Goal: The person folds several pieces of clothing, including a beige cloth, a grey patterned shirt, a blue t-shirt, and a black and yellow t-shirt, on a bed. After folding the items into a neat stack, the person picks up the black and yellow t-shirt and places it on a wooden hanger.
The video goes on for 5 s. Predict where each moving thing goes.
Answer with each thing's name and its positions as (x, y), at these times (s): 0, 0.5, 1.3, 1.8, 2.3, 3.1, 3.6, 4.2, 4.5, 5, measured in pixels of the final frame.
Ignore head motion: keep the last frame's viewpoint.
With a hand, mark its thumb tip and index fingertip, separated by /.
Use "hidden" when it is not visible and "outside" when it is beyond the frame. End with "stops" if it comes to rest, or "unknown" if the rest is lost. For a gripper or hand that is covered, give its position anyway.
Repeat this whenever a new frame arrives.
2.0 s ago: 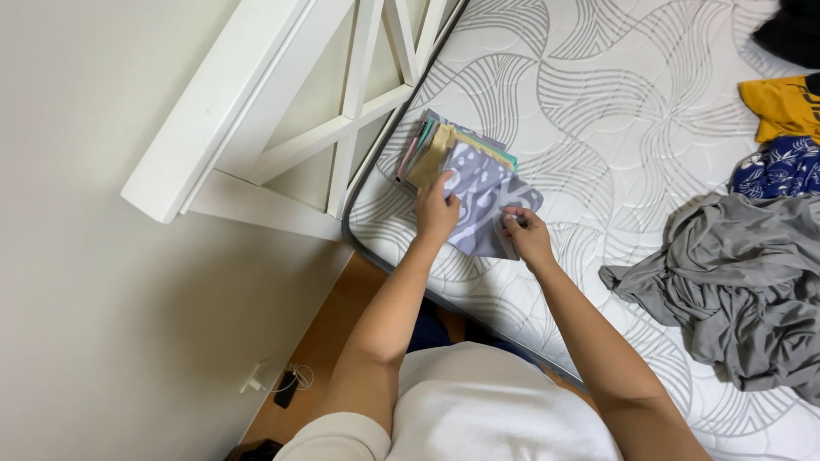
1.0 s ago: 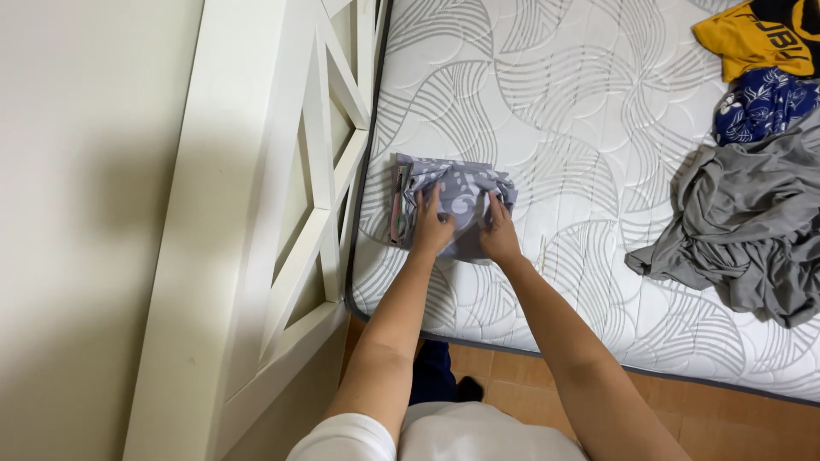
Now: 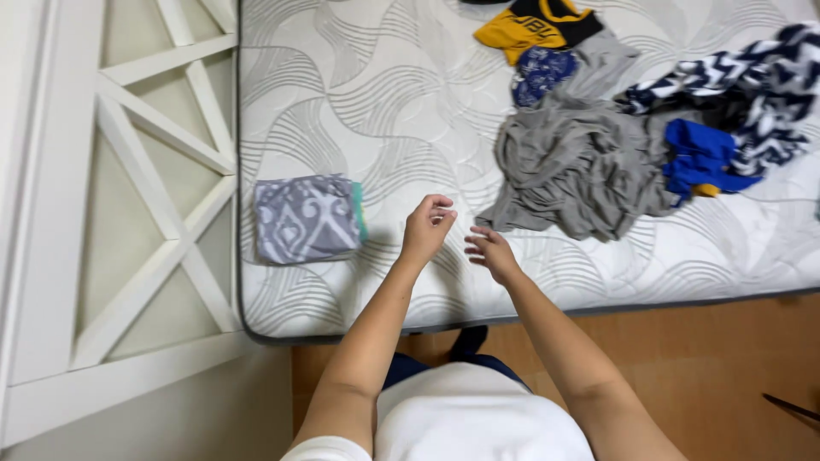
blue t-shirt with yellow and white trim: (701, 159) (701, 159) (701, 159) (679, 140) (715, 132) (632, 121) (581, 128) (543, 114) (507, 118) (521, 149)
left hand: (455, 213)/(451, 203) (564, 207)/(561, 204) (610, 134)/(606, 132) (683, 122)/(687, 107) (679, 121)/(676, 114) (616, 69)/(620, 66) (525, 138)/(534, 114) (486, 94)/(486, 76) (472, 100)/(459, 62) (499, 115)/(476, 92)
right hand: (474, 238)/(472, 230) (573, 226)/(570, 216) (628, 173)/(629, 169) (681, 150)/(684, 146) (709, 103)/(706, 99) (754, 61)/(752, 31) (647, 63)/(646, 60) (615, 80)/(621, 74) (584, 132)/(587, 128) (573, 105)/(560, 107)

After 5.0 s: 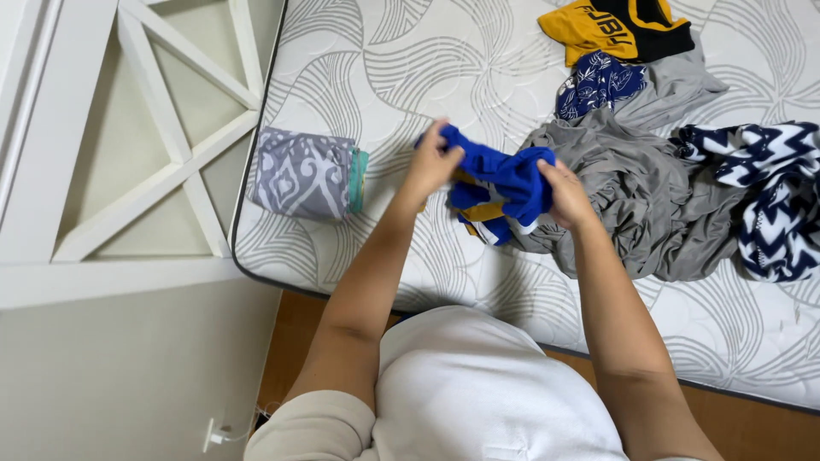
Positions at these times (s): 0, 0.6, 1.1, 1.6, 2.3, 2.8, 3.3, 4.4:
blue t-shirt with yellow and white trim: (496, 183) (471, 183) (453, 165) (454, 185) (442, 189) (445, 184) (437, 180) (430, 153)
left hand: (462, 150)/(446, 118) (496, 158)/(494, 149) (438, 108)/(415, 80) (477, 160)/(477, 154) (459, 155)/(461, 147) (452, 142)/(450, 139) (437, 125)/(436, 125) (391, 90)/(390, 75)
right hand: (542, 160)/(530, 157) (476, 204)/(493, 185) (489, 191)/(487, 191) (488, 187)/(490, 165) (463, 151)/(459, 154) (485, 134)/(477, 141) (465, 157)/(472, 129) (475, 170)/(483, 174)

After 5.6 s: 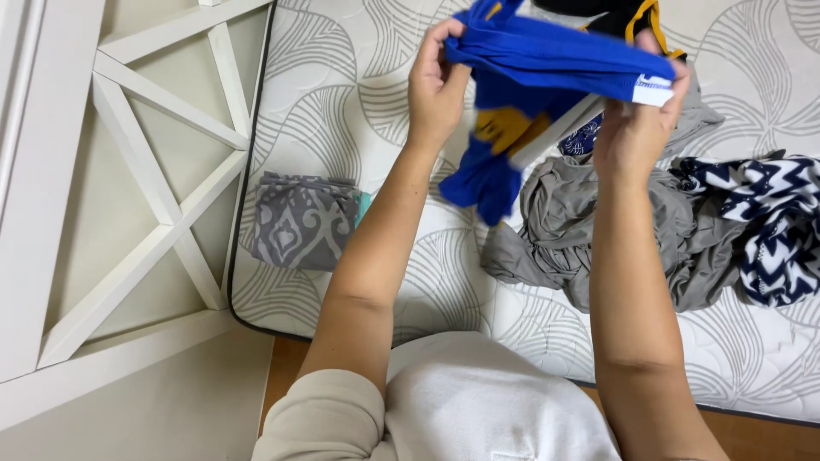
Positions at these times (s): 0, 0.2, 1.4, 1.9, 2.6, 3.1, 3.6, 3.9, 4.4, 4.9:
blue t-shirt with yellow and white trim: (532, 83) (545, 66) (473, 167) (457, 173) (470, 167) (479, 142) (474, 144) (464, 146) (460, 183) (451, 195)
left hand: (471, 62)/(466, 31) (451, 69)/(441, 40) (439, 238)/(442, 237) (476, 239)/(470, 256) (494, 240)/(495, 238) (495, 203)/(495, 198) (494, 214)/(494, 210) (477, 151)/(474, 150) (479, 140)/(480, 153) (448, 134)/(452, 139)
right hand: (646, 75)/(654, 67) (642, 79)/(648, 74) (513, 237)/(512, 228) (464, 268)/(461, 259) (511, 211)/(514, 202) (507, 180)/(507, 170) (513, 150)/(516, 143) (488, 155)/(488, 133) (487, 201)/(503, 177) (486, 218)/(499, 195)

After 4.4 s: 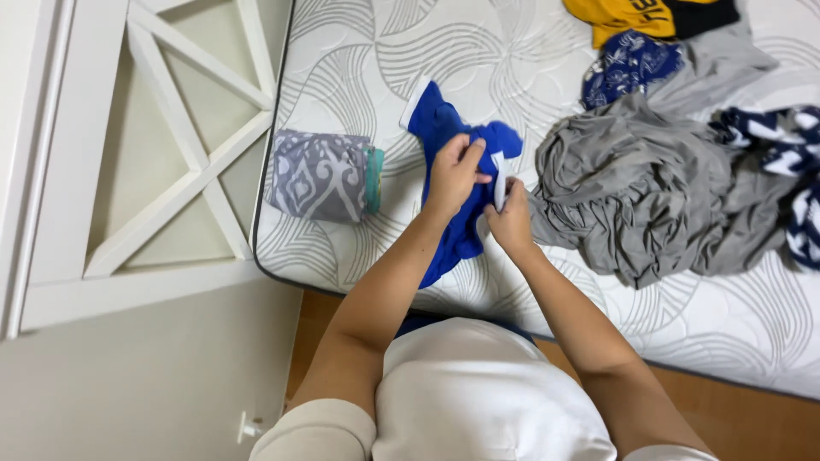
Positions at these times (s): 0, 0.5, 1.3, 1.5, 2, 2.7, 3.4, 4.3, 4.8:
blue t-shirt with yellow and white trim: (461, 186) (447, 203) (446, 231) (440, 241) (442, 199) (482, 234) (464, 223) (462, 141) (478, 210)
left hand: (481, 144)/(482, 157) (444, 139)/(449, 145) (459, 193)/(454, 166) (468, 202)/(468, 180) (397, 140)/(399, 124) (480, 205)/(483, 182) (435, 155)/(441, 165) (353, 116)/(341, 91) (397, 231)/(391, 225)
right hand: (491, 203)/(507, 179) (488, 222)/(504, 198) (486, 189)/(489, 190) (464, 192)/(466, 194) (484, 223)/(488, 212) (530, 187)/(535, 163) (497, 212)/(503, 184) (571, 164)/(580, 151) (514, 275)/(527, 281)

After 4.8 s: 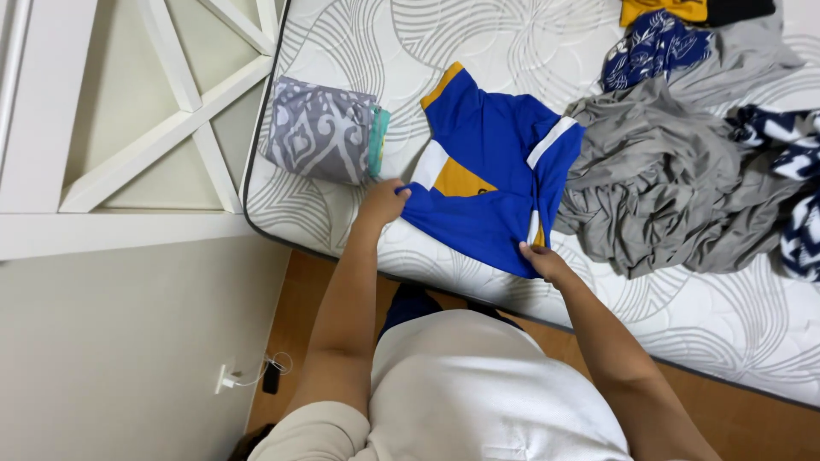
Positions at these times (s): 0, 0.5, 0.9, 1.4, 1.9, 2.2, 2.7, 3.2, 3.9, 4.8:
blue t-shirt with yellow and white trim: (491, 173) (497, 179) (498, 173) (515, 157) (518, 148) (517, 125) (490, 140) (499, 166) (488, 185) (510, 216)
left hand: (407, 188)/(401, 182) (422, 218)/(419, 214) (440, 191)/(438, 189) (453, 126)/(449, 110) (434, 158)/(428, 148) (434, 117)/(430, 118) (378, 90)/(379, 90) (357, 91)/(354, 81) (369, 128)/(369, 119) (413, 157)/(400, 156)
right hand: (520, 243)/(530, 250) (519, 240)/(523, 259) (500, 254)/(509, 252) (563, 189)/(582, 187) (548, 219)/(552, 225) (549, 185)/(548, 188) (576, 134)/(571, 128) (615, 143)/(619, 138) (598, 199)/(609, 180) (621, 199)/(638, 194)

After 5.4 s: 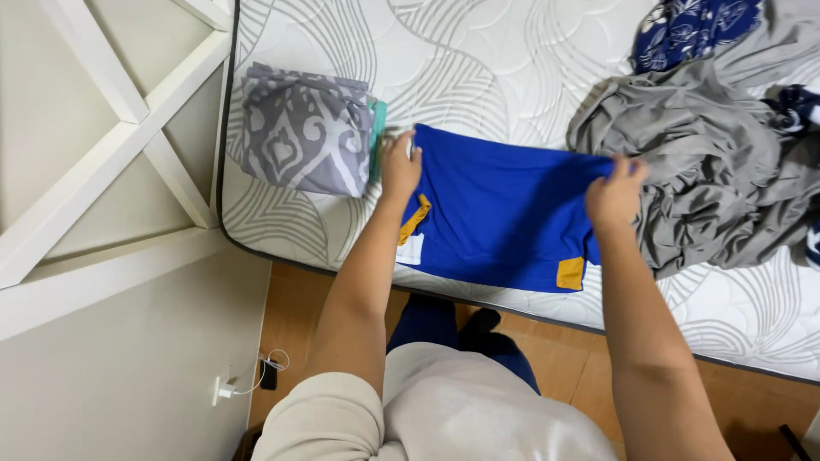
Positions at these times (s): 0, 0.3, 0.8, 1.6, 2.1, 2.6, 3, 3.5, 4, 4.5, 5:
blue t-shirt with yellow and white trim: (506, 211) (521, 193) (526, 186) (527, 195) (517, 193) (521, 184) (505, 182) (492, 189) (499, 228) (486, 260) (500, 247)
left hand: (419, 149)/(413, 131) (442, 217)/(424, 195) (429, 208)/(419, 192) (521, 215)/(518, 209) (553, 253)/(563, 231) (549, 246)/(558, 232) (477, 190)/(478, 190) (426, 137)/(401, 120) (497, 204)/(497, 193) (492, 231)/(509, 215) (438, 199)/(438, 183)
right hand: (601, 178)/(609, 159) (479, 227)/(475, 206) (466, 227)/(459, 209) (598, 228)/(616, 224) (607, 229)/(613, 234) (607, 207)/(613, 206) (580, 176)/(592, 161) (571, 158)/(586, 155) (506, 194)/(517, 192) (502, 249)/(509, 235) (569, 254)/(579, 230)

